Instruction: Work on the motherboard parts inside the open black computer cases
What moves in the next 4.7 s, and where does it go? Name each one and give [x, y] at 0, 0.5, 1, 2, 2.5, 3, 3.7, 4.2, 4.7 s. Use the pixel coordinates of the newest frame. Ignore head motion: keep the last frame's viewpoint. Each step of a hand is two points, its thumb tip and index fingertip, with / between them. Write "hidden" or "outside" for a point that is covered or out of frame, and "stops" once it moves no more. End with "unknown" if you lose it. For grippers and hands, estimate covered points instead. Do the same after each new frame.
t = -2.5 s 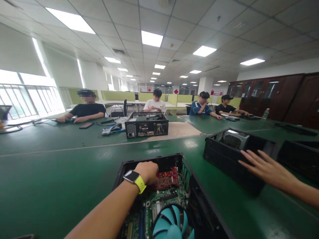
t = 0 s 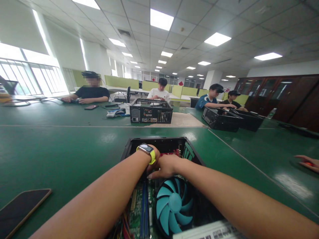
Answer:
black computer case with teal fan: [164, 193] [164, 193] [164, 193] [164, 193] [162, 186] [165, 195] [171, 202] stops
teal CPU cooler fan: [174, 202] [174, 202] [174, 202] [174, 202] [174, 202] [174, 202] [174, 202] [177, 207] [170, 217]
right hand: [150, 179]/[153, 171] [142, 188]/[141, 183] [141, 191]/[148, 189] [160, 166]/[158, 165] [183, 168]/[176, 169] [207, 195]/[201, 188] [182, 178]/[178, 173] [180, 171]/[178, 170] [171, 192]/[168, 182]

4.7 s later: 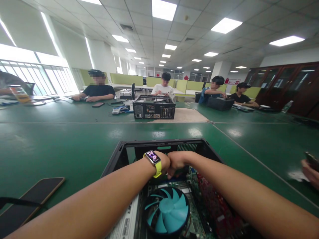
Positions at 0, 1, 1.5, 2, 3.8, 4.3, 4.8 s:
black computer case with teal fan: [167, 193] [167, 193] [167, 193] [167, 193] [259, 170] [240, 139] [236, 119]
left hand: [158, 181]/[164, 177] [160, 185]/[165, 175] [159, 183]/[163, 177] [161, 184]/[164, 176] outside/[290, 232] unknown
right hand: [169, 185]/[167, 176] [182, 184]/[180, 179] [184, 183]/[181, 179] unknown

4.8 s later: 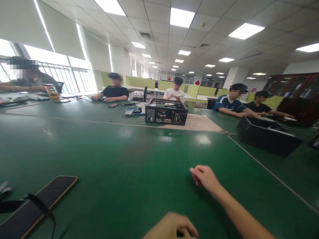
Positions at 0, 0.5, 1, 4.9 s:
right hand: [193, 167]/[196, 175] [189, 219]/[204, 228] [190, 222]/[204, 227] outside

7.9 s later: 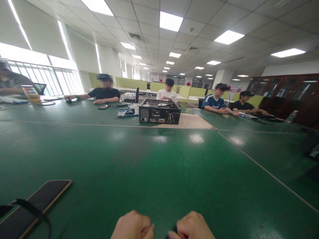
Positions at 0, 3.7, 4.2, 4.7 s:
black computer case with mesh vent: hidden [195, 174] [185, 194] [185, 194]
black CPU cooler fan: hidden [181, 179] [181, 179] [180, 203]
yellow and black cable bundle: hidden [181, 150] [186, 159] [189, 164]
left hand: [150, 228]/outside [162, 151]/[143, 166] [180, 187]/[184, 189] [175, 174]/[178, 175]
right hand: [172, 238]/outside [197, 183]/[205, 197] [194, 186]/[194, 178] [200, 169]/[199, 165]

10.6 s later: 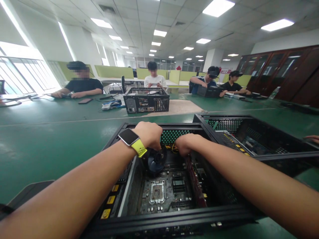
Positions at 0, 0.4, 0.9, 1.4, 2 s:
black computer case with mesh vent: [169, 181] [169, 181] [169, 181] [169, 181] [155, 173]
black CPU cooler fan: [155, 159] [166, 174] [157, 183] [157, 183] hidden
yellow and black cable bundle: [172, 147] [174, 147] [159, 148] [155, 144] hidden
left hand: [159, 149]/[154, 142] [161, 160]/[154, 164] [160, 145]/[156, 142] [159, 138]/[153, 139] [152, 160]/[138, 155]
right hand: [185, 156]/[186, 156] [190, 159]/[190, 155] [171, 148]/[170, 149] [165, 140]/[166, 141] [188, 161]/[188, 150]

